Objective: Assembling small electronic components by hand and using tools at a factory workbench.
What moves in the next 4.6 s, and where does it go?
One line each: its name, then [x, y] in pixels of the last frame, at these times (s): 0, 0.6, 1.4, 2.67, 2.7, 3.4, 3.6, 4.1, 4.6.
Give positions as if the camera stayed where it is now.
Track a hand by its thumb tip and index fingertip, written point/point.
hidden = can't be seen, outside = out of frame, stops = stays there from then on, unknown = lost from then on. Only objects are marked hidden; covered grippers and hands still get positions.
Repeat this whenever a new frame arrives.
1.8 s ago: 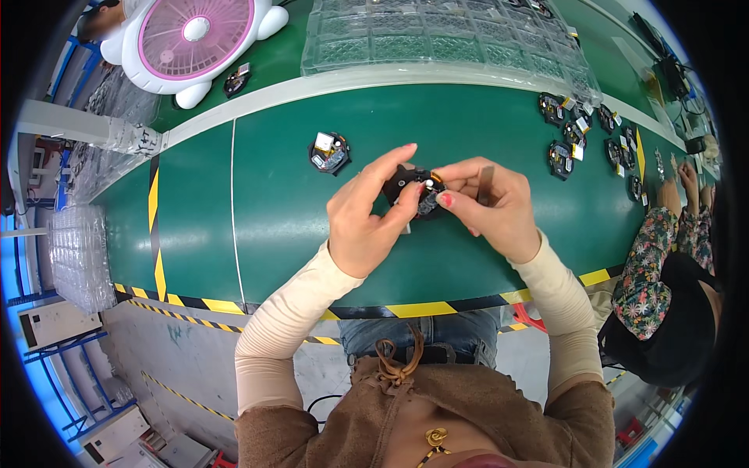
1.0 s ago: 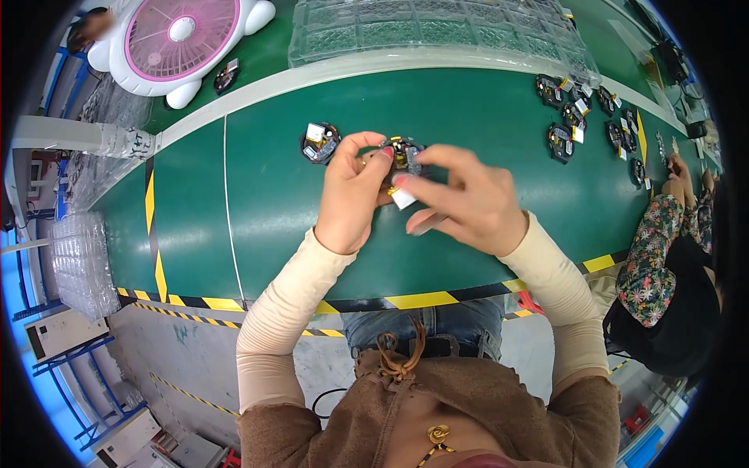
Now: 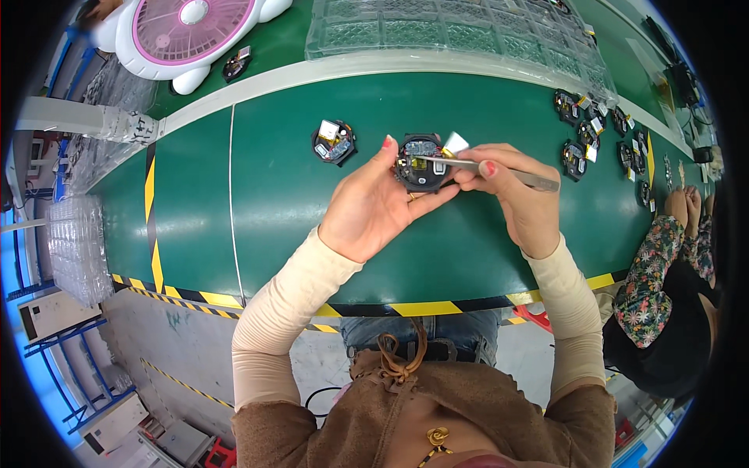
round black watch case with battery: [423, 164] [423, 169] [416, 169] [427, 171] [427, 171] [434, 184] [431, 178] [424, 167] [418, 168]
metal tweezers: [486, 170] [485, 173] [477, 192] [482, 172] [483, 172] [493, 174] [492, 168] [508, 157] [440, 217]
left hand: [388, 134]/[438, 140] [414, 167]/[435, 148] [412, 169]/[435, 152] [422, 174]/[441, 153] [422, 175]/[441, 152] [427, 186]/[449, 164] [425, 182]/[447, 159] [414, 155]/[439, 147] [409, 153]/[433, 148]
right hand: [491, 163]/[472, 153] [486, 168]/[469, 156] [469, 187]/[460, 173] [487, 164]/[470, 152] [487, 164]/[470, 151] [492, 163]/[477, 150] [491, 161]/[479, 151] [514, 147]/[502, 125] [434, 219]/[424, 223]

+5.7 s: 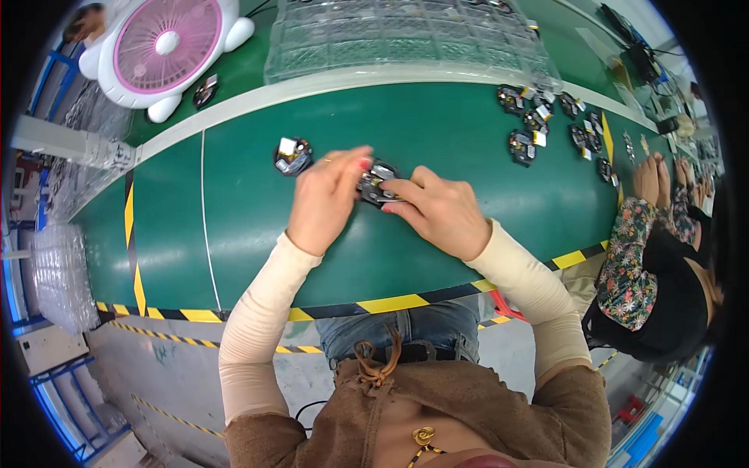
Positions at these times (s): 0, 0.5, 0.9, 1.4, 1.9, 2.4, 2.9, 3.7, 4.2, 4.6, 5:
round black watch case with battery: [378, 184] [505, 110] [505, 110] [546, 93] hidden hidden hidden hidden hidden hidden hidden
round black watch case with battery: [293, 157] [318, 168] [375, 177] [375, 180] [387, 189] [378, 173] [390, 182] [381, 183] [383, 186] [384, 188] [386, 197]
metal tweezers: [396, 197] [441, 143] [416, 170] [536, 112] [431, 153] [420, 179] [439, 167] [447, 187] [455, 184] [452, 184] [447, 178]
left hand: [354, 158]/[358, 149] [333, 162]/[317, 140] [380, 175]/[371, 131] [374, 184]/[372, 149] [388, 189]/[374, 132] [367, 174]/[379, 143] [379, 171]/[377, 155] [380, 185]/[375, 180] [381, 188]/[372, 188] [380, 186]/[370, 184] [381, 193]/[381, 152]
right hand: [398, 203]/[394, 184] [449, 148]/[453, 121] [402, 172]/[396, 137] [536, 113]/[540, 105] [406, 170]/[397, 131] [399, 195]/[389, 154] [415, 174]/[405, 147] [406, 195]/[398, 165] [409, 191]/[399, 166] [409, 192]/[399, 169] [418, 189]/[402, 172]

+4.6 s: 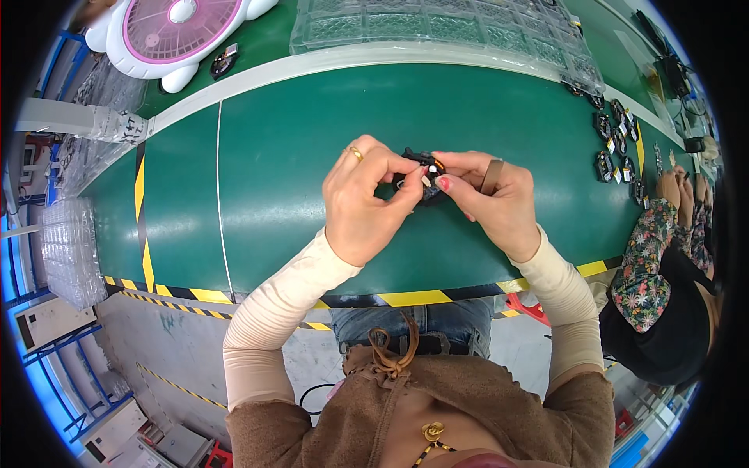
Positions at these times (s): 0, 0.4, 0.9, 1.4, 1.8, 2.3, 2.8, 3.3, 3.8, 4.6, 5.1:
round black watch case with battery: [419, 175] [421, 186] [437, 212] [431, 204] [425, 200] [423, 188] [424, 190] [423, 195] [424, 199] [421, 193] [425, 199]
left hand: [415, 172]/[404, 171] [414, 180]/[419, 137] [433, 203]/[439, 170] [422, 196]/[429, 168] [414, 196]/[411, 169] [408, 186]/[413, 177] [410, 188]/[413, 181] [414, 186]/[417, 155] [424, 197]/[420, 169] [408, 188]/[414, 184] [415, 190]/[418, 171]
right hand: [444, 182]/[436, 156] [455, 181]/[439, 160] [461, 184]/[448, 180] [458, 180]/[447, 183] [453, 188]/[436, 177] [450, 195]/[437, 165] [449, 197]/[436, 166] [450, 194]/[435, 171] [448, 200]/[433, 178] [447, 195]/[434, 168] [452, 195]/[437, 172]

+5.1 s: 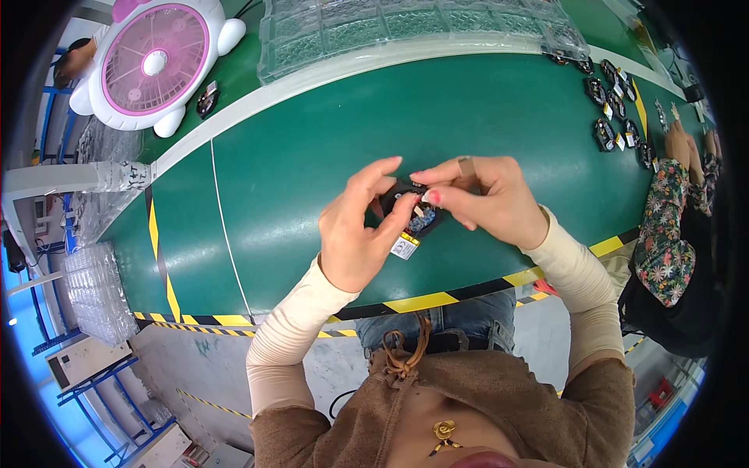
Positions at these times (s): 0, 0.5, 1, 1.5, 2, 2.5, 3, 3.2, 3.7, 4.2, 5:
round black watch case with battery: [411, 207] [401, 187] [411, 193] [397, 173] [397, 176] [394, 173] [390, 172] [387, 170] [391, 171] [397, 174] [401, 173]
metal tweezers: [468, 173] [429, 245] [466, 214] [505, 174] [453, 168] [452, 182] [449, 190] [445, 193] [447, 184] [448, 165] [452, 163]
left hand: [401, 199]/[398, 180] [382, 179]/[387, 148] [401, 187]/[412, 162] [384, 172]/[399, 151] [387, 175]/[405, 155] [386, 177]/[403, 156] [386, 171]/[399, 154] [381, 171]/[394, 153] [383, 172]/[397, 153] [388, 174]/[405, 155] [394, 178]/[405, 154]
right hand: [438, 198]/[420, 178] [424, 219]/[408, 208] [436, 190]/[435, 168] [538, 120]/[475, 154] [443, 171]/[429, 158] [440, 184]/[427, 169] [432, 191]/[423, 173] [431, 196]/[419, 175] [438, 185]/[422, 169] [451, 154]/[431, 154] [451, 154]/[437, 147]

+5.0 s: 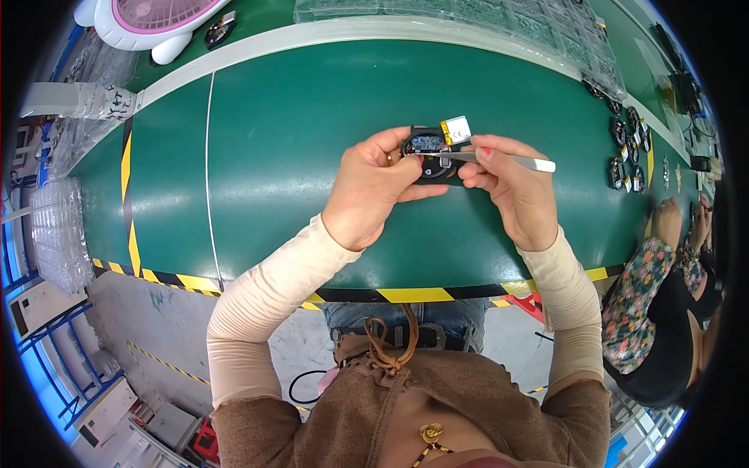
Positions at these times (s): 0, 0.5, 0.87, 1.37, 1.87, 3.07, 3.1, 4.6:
round black watch case with battery: [429, 154] [431, 157] [431, 155] [431, 156] [437, 167] [436, 169] [436, 169] [425, 149]
metal tweezers: [486, 158] [489, 159] [490, 159] [495, 157] [500, 156] [504, 159] [505, 158] [462, 197]

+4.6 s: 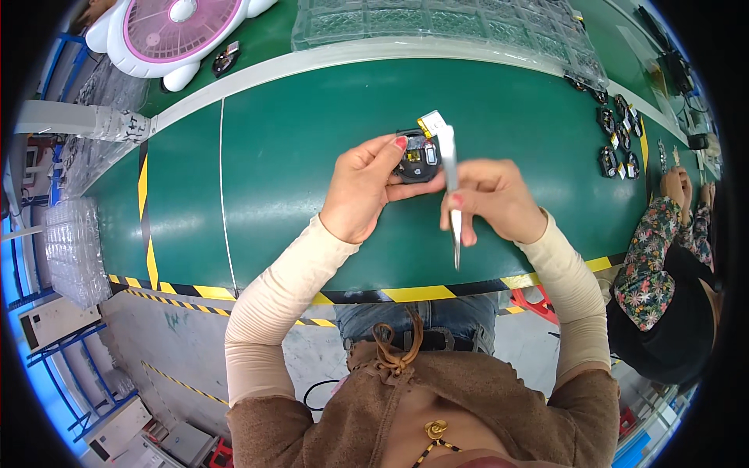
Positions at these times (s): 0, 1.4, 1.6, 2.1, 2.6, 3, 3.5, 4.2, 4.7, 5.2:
round black watch case with battery: [415, 157] [460, 121] [581, 107] hidden hidden hidden hidden hidden hidden hidden
metal tweezers: [452, 197] [466, 138] [575, 107] outside outside hidden hidden outside hidden hidden
stack of black watch cases: hidden outside outside outside outside outside outside outside [413, 118] hidden
left hand: [401, 144]/[424, 140] [389, 123]/[400, 114] [392, 124]/[403, 113] [407, 152]/[422, 143] [379, 55]/[391, 46] outside outside outside [420, 110]/[414, 93] unknown
right hand: [452, 191]/[434, 185] [466, 145]/[476, 132] [561, 110]/[572, 102] [595, 0]/outside outside outside outside outside outside outside

